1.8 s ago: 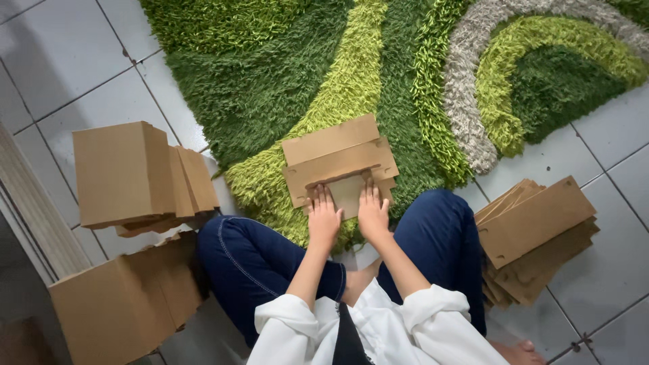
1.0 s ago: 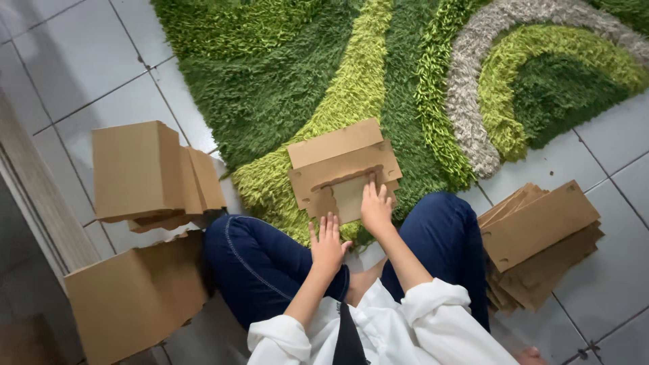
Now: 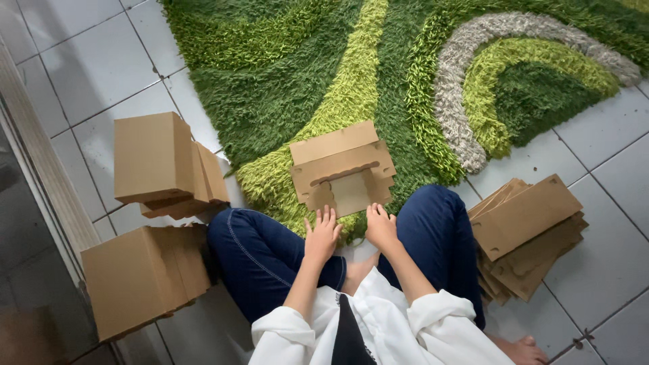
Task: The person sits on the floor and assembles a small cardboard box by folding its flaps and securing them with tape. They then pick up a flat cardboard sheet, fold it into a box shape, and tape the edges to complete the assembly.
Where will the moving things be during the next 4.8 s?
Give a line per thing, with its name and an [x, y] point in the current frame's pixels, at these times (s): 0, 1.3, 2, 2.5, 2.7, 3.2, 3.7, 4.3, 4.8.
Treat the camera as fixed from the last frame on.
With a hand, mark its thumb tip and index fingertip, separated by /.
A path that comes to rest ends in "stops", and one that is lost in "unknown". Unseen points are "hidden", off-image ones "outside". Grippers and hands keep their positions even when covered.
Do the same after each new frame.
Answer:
brown die-cut cardboard box blank: [342, 170] [354, 149] [340, 156] [339, 158] [339, 158] stops
left hand: [342, 225]/[334, 210] [308, 221]/[289, 207] [313, 219]/[297, 203] [311, 219]/[299, 202] [312, 220]/[301, 203] [317, 223]/[306, 203] [335, 229]/[328, 204] [340, 218]/[330, 197] [353, 219]/[353, 198]
right hand: [371, 228]/[370, 206] [394, 141]/[401, 149] [390, 187]/[393, 175] [385, 198]/[394, 184] [384, 194]/[398, 181] [368, 197]/[382, 193] [359, 216]/[357, 195] [362, 215]/[356, 197] [362, 212]/[355, 191]

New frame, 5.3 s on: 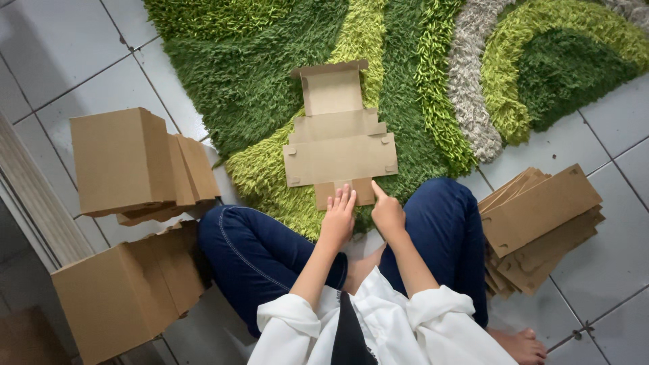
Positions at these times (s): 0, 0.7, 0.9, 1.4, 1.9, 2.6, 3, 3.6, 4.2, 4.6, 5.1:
left hand: [351, 216]/[356, 192] [350, 214]/[355, 192] [349, 214]/[354, 192] [349, 215]/[354, 192] [349, 216]/[354, 193] [349, 216]/[354, 193] [335, 227]/[339, 220] [321, 227]/[322, 213] stops
right hand: [384, 203]/[376, 181] [372, 214]/[369, 185] [373, 217]/[369, 190] [371, 225]/[370, 199] [371, 227]/[369, 201] [369, 220]/[357, 200] [342, 221]/[325, 195] [334, 224]/[316, 204] [321, 208]/[310, 187] [327, 215]/[314, 198] [347, 218]/[322, 209]

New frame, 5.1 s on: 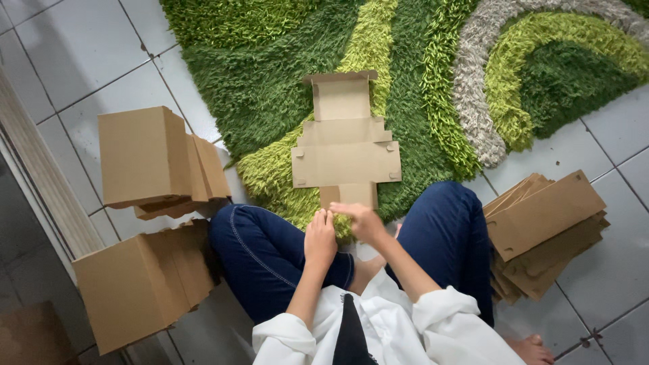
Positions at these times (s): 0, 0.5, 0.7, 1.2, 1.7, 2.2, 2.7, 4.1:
brown die-cut cardboard box blank: [345, 146] [345, 146] [343, 146] [341, 144] [333, 140] [333, 141] [333, 142] [349, 149]
left hand: [328, 229]/[330, 212] [328, 230]/[329, 204] [327, 230]/[329, 204] [329, 229]/[330, 204] [333, 217]/[333, 202] [335, 217]/[333, 201] [334, 220]/[334, 202] [306, 205]/[291, 192]
right hand: [354, 219]/[330, 209] [396, 179]/[404, 169] [387, 177]/[393, 167] [346, 190]/[357, 168] [350, 179]/[354, 160] [352, 157]/[354, 140] [353, 169]/[357, 156] [346, 195]/[363, 173]

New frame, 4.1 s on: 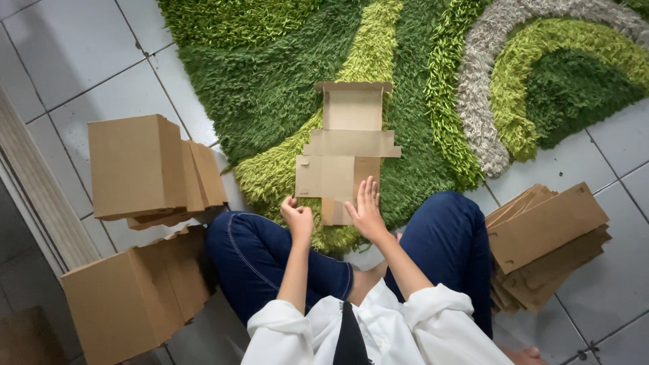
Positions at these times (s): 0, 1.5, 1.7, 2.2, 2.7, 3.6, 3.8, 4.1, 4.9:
left hand: [304, 211]/[289, 198] [335, 225]/[333, 201] [332, 225]/[333, 204] [334, 226]/[334, 207] [336, 229]/[336, 209] [340, 233]/[335, 215] [341, 233]/[336, 215] [340, 233]/[337, 215] [330, 246]/[336, 217]
right hand: [345, 204]/[363, 180] [337, 190]/[322, 169] [337, 180]/[321, 161] [333, 193]/[322, 169] [335, 207]/[321, 190] [340, 190]/[320, 163] [342, 187]/[321, 158] [340, 191]/[321, 162] [334, 212]/[321, 194]

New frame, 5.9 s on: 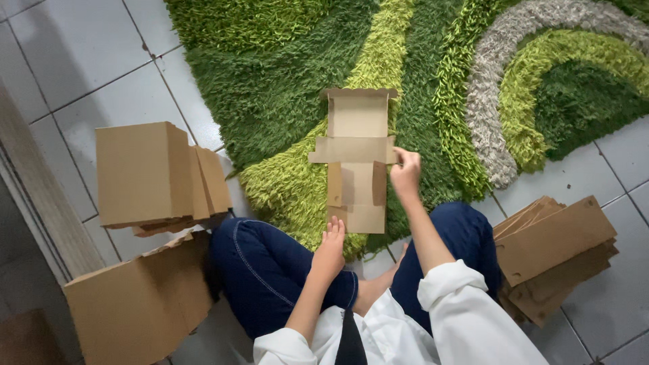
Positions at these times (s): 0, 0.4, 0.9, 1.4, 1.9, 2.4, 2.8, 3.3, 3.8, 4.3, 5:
left hand: [335, 255]/[340, 222] [335, 254]/[340, 221] [338, 252]/[341, 221] [338, 253]/[340, 221] [337, 251]/[340, 220] [336, 248]/[340, 220] [336, 248]/[340, 220] [314, 213]/[324, 193] [324, 179]/[319, 149] [332, 179]/[340, 152] [332, 158]/[338, 137]
right hand: [397, 170]/[394, 150] [377, 190]/[373, 157] [376, 169]/[376, 141] [388, 168]/[378, 149] [387, 173]/[383, 153] [336, 190]/[363, 162] [342, 194]/[361, 160] [346, 196]/[340, 176] stops

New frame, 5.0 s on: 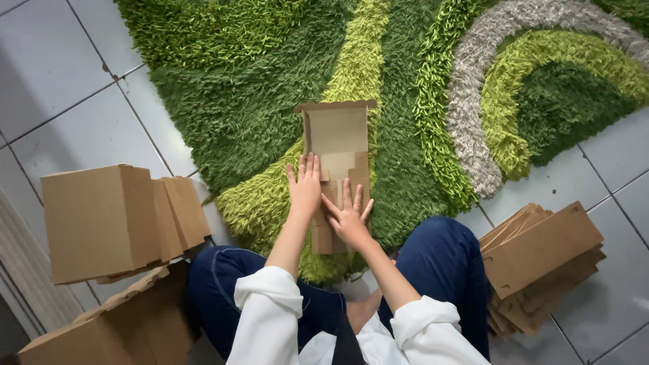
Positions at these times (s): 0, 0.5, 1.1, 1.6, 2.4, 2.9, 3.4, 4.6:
brown die-cut cardboard box blank: [339, 176] [338, 178] [339, 178] [339, 181] [340, 198] stops
left hand: [312, 179]/[317, 156] [318, 193]/[318, 173] [318, 198]/[320, 182] [322, 222]/[324, 206] [311, 239]/[319, 224] [300, 239]/[299, 237] [308, 242]/[306, 238] [321, 247]/[317, 246]
right hand: [327, 217]/[320, 197] [329, 220]/[321, 199] [329, 219]/[322, 200] [334, 222]/[325, 204] [340, 256]/[334, 234] [317, 282]/[314, 251] [324, 259]/[328, 262] [329, 252]/[330, 251]

